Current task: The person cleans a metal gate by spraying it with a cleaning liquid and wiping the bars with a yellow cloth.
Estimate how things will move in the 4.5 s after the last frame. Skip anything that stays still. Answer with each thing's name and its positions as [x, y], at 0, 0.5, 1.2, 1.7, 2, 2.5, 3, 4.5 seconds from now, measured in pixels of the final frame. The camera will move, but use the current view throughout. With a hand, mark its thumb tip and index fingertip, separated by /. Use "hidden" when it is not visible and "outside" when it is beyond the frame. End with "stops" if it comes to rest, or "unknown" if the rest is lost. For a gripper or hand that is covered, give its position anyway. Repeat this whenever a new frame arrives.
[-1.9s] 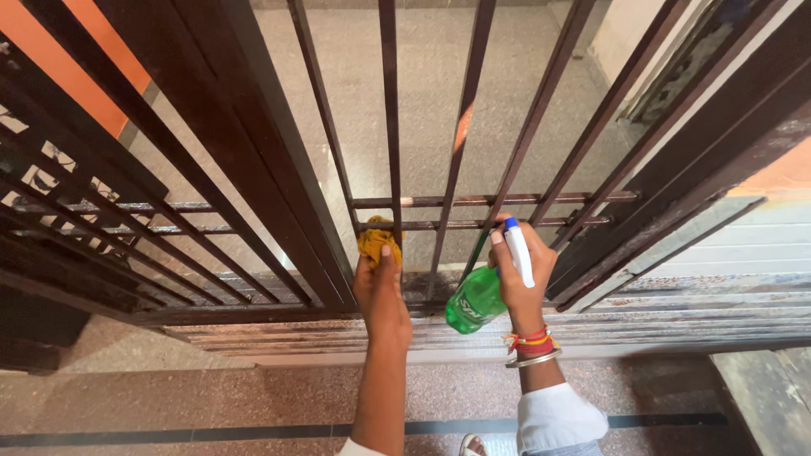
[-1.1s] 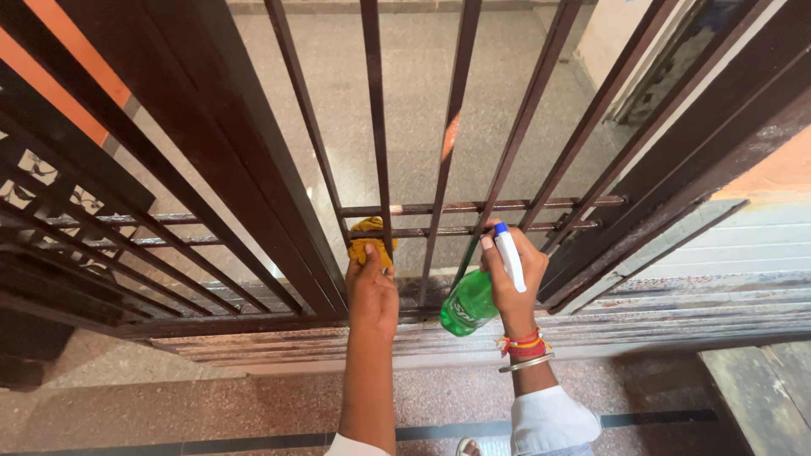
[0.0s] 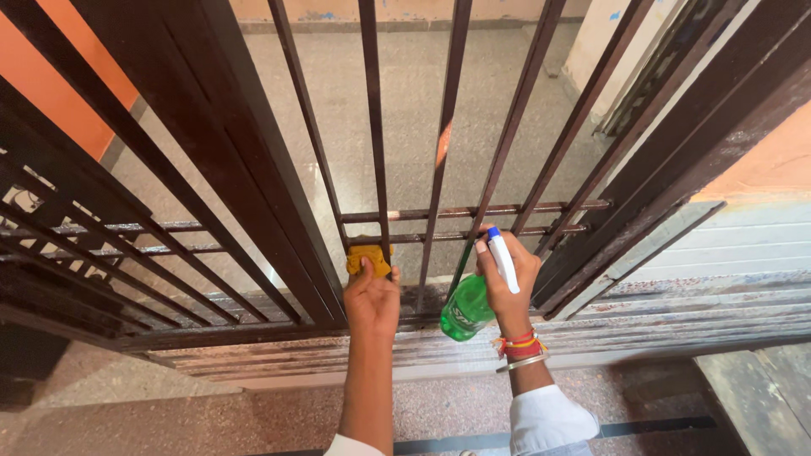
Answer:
yellow cloth: [367, 260] [368, 256] [369, 258] [369, 259] [361, 252] [372, 245] [373, 234] [361, 251]
left hand: [363, 261]/[360, 254] [367, 258]/[361, 251] [369, 258]/[365, 251] [369, 259]/[364, 251] [358, 258]/[351, 247] [371, 241]/[364, 232] [369, 230]/[365, 221] [369, 245]/[349, 232]

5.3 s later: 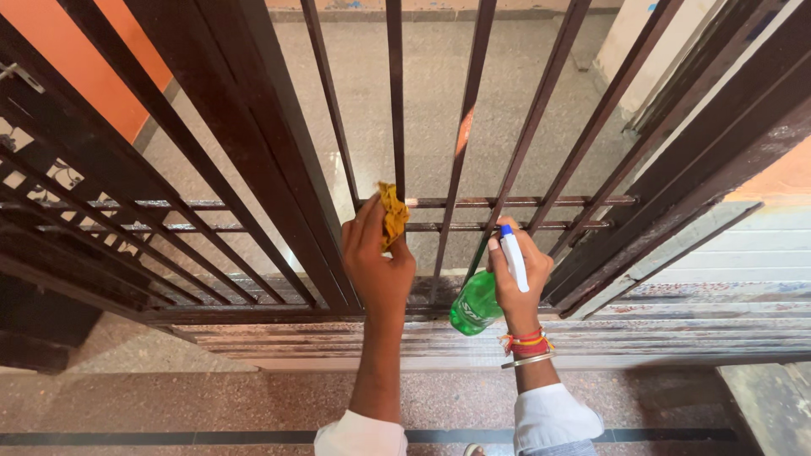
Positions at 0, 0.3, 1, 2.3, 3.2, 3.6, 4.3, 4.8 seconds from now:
yellow cloth: [392, 214] [393, 215] [383, 195] [374, 247] [391, 249] [387, 254] [431, 246] [438, 245]
left hand: [395, 230]/[383, 198] [393, 233]/[381, 201] [384, 216]/[386, 188] [379, 241]/[372, 226] [392, 243]/[385, 224] [387, 245]/[372, 233] [433, 264]/[413, 234] [435, 253]/[432, 220]

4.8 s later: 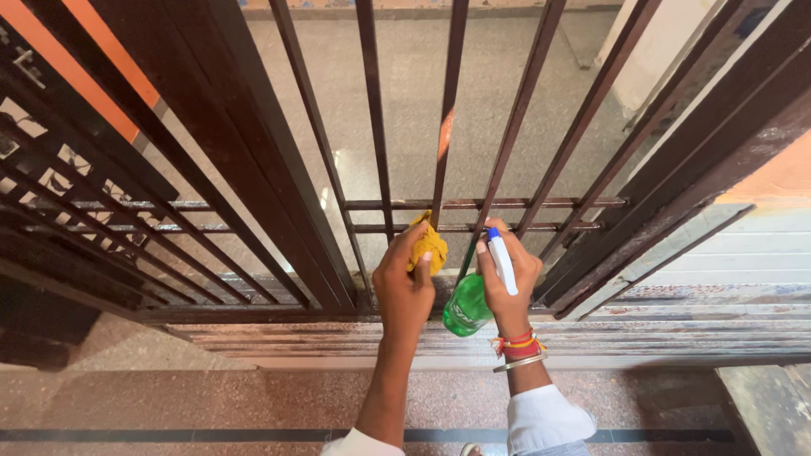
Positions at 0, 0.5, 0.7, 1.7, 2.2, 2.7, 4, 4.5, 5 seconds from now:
yellow cloth: [428, 246] [414, 243] [415, 246] [415, 256] [422, 220] [420, 225] [453, 276] [462, 276] [447, 277]
green spray bottle with white nozzle: [476, 295] [477, 296] [477, 296] [476, 293] [478, 294] [478, 294] [486, 309] [484, 326] [467, 333]
left hand: [425, 254]/[423, 221] [419, 258]/[418, 227] [415, 263]/[418, 236] [411, 261]/[406, 238] [427, 235]/[420, 194] [424, 233]/[414, 197] [455, 291]/[434, 258] [462, 296]/[445, 251] [446, 294]/[441, 256]
right hand: [480, 241]/[486, 223] [477, 244]/[482, 225] [479, 242]/[485, 222] [478, 242]/[482, 223] [479, 244]/[483, 225] [477, 245]/[481, 227] [485, 262]/[484, 256] [476, 294]/[489, 281] [484, 297]/[486, 292]

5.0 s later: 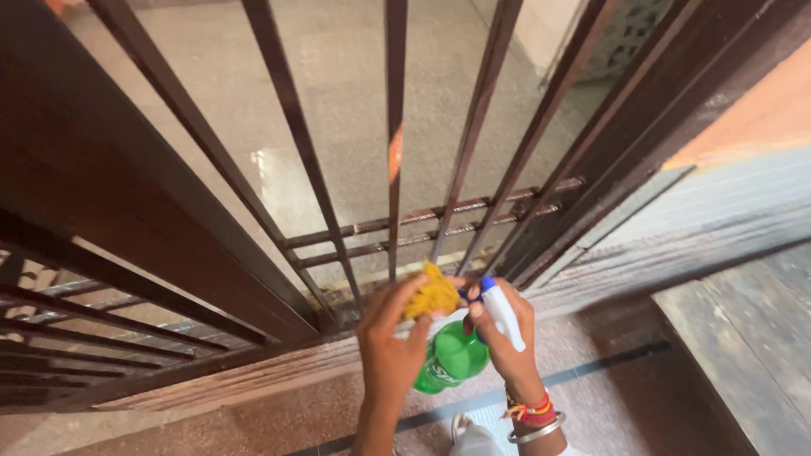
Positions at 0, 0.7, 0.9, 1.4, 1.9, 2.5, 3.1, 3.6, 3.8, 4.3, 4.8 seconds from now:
yellow cloth: [431, 294] [446, 259] [444, 257] [437, 249] [433, 245] [427, 245] [431, 247] [427, 273] [426, 286] [423, 269] [429, 275]
green spray bottle with white nozzle: [461, 347] [530, 303] [524, 303] [526, 296] [522, 297] [517, 292] stops
left hand: [432, 311]/[422, 275] [449, 260]/[433, 236] [447, 261]/[432, 242] [447, 263]/[439, 237] [436, 265]/[431, 236] [427, 269]/[428, 232] [428, 263]/[433, 234] [425, 290]/[431, 263] [422, 290]/[412, 271] [405, 273]/[406, 254] [423, 279]/[408, 260]
right hand: [472, 306]/[471, 300] [504, 255]/[506, 233] [507, 253]/[508, 224] [504, 251]/[506, 226] [503, 251]/[509, 244] [500, 252]/[503, 238] [500, 251]/[504, 240] [500, 252]/[501, 228] [499, 252]/[502, 239] stops

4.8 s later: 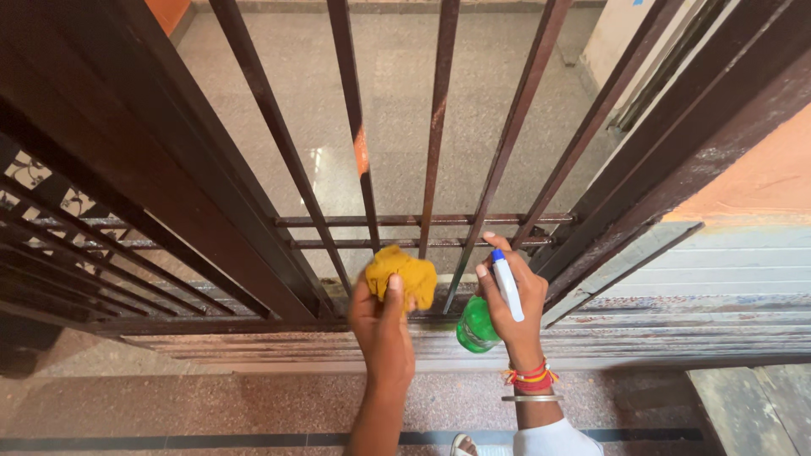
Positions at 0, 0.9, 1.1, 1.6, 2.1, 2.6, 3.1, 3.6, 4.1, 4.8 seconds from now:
yellow cloth: [402, 276] [392, 226] [385, 231] [407, 245] [407, 245] [399, 246] [431, 294] [467, 296] [456, 304] [463, 256]
green spray bottle with white nozzle: [484, 313] [483, 317] [487, 318] [490, 319] [486, 314] [489, 316] [485, 323] [477, 351] [486, 341] [516, 317]
left hand: [393, 278]/[385, 259] [405, 239]/[406, 211] [407, 249]/[406, 213] [398, 258]/[407, 230] [415, 246]/[405, 227] [409, 239]/[392, 233] [412, 289]/[416, 269] [451, 317]/[458, 281] [467, 319]/[462, 297] [465, 257]/[459, 234]
right hand: [481, 268]/[486, 251] [481, 269]/[487, 259] [480, 271]/[486, 253] [483, 270]/[488, 257] [481, 268]/[488, 260] [482, 269]/[487, 254] [481, 271]/[486, 240] [474, 312]/[484, 291] [478, 316]/[475, 289] [516, 275]/[519, 251]

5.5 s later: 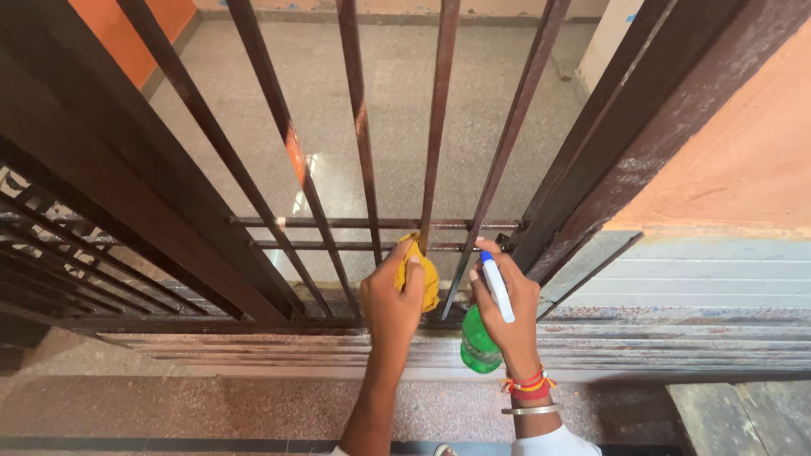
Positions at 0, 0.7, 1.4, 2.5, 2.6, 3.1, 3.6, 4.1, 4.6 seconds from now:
yellow cloth: [419, 274] [397, 262] [412, 275] [424, 277] [399, 265] [417, 265] [408, 296] [413, 291] [417, 291]
green spray bottle with white nozzle: [484, 327] [473, 324] [456, 321] [481, 323] [480, 322] [476, 320] stops
left hand: [414, 258]/[411, 237] [399, 265]/[390, 236] [411, 275]/[409, 240] [420, 273]/[411, 241] [405, 272]/[399, 241] [422, 270]/[408, 238] [390, 282]/[407, 269] stops
right hand: [475, 274]/[480, 268] [472, 273]/[475, 255] [469, 270]/[477, 252] [477, 275]/[480, 255] [479, 275]/[481, 254] [477, 272]/[480, 248] [476, 274]/[478, 253] [475, 272]/[477, 249] [477, 271]/[480, 258]

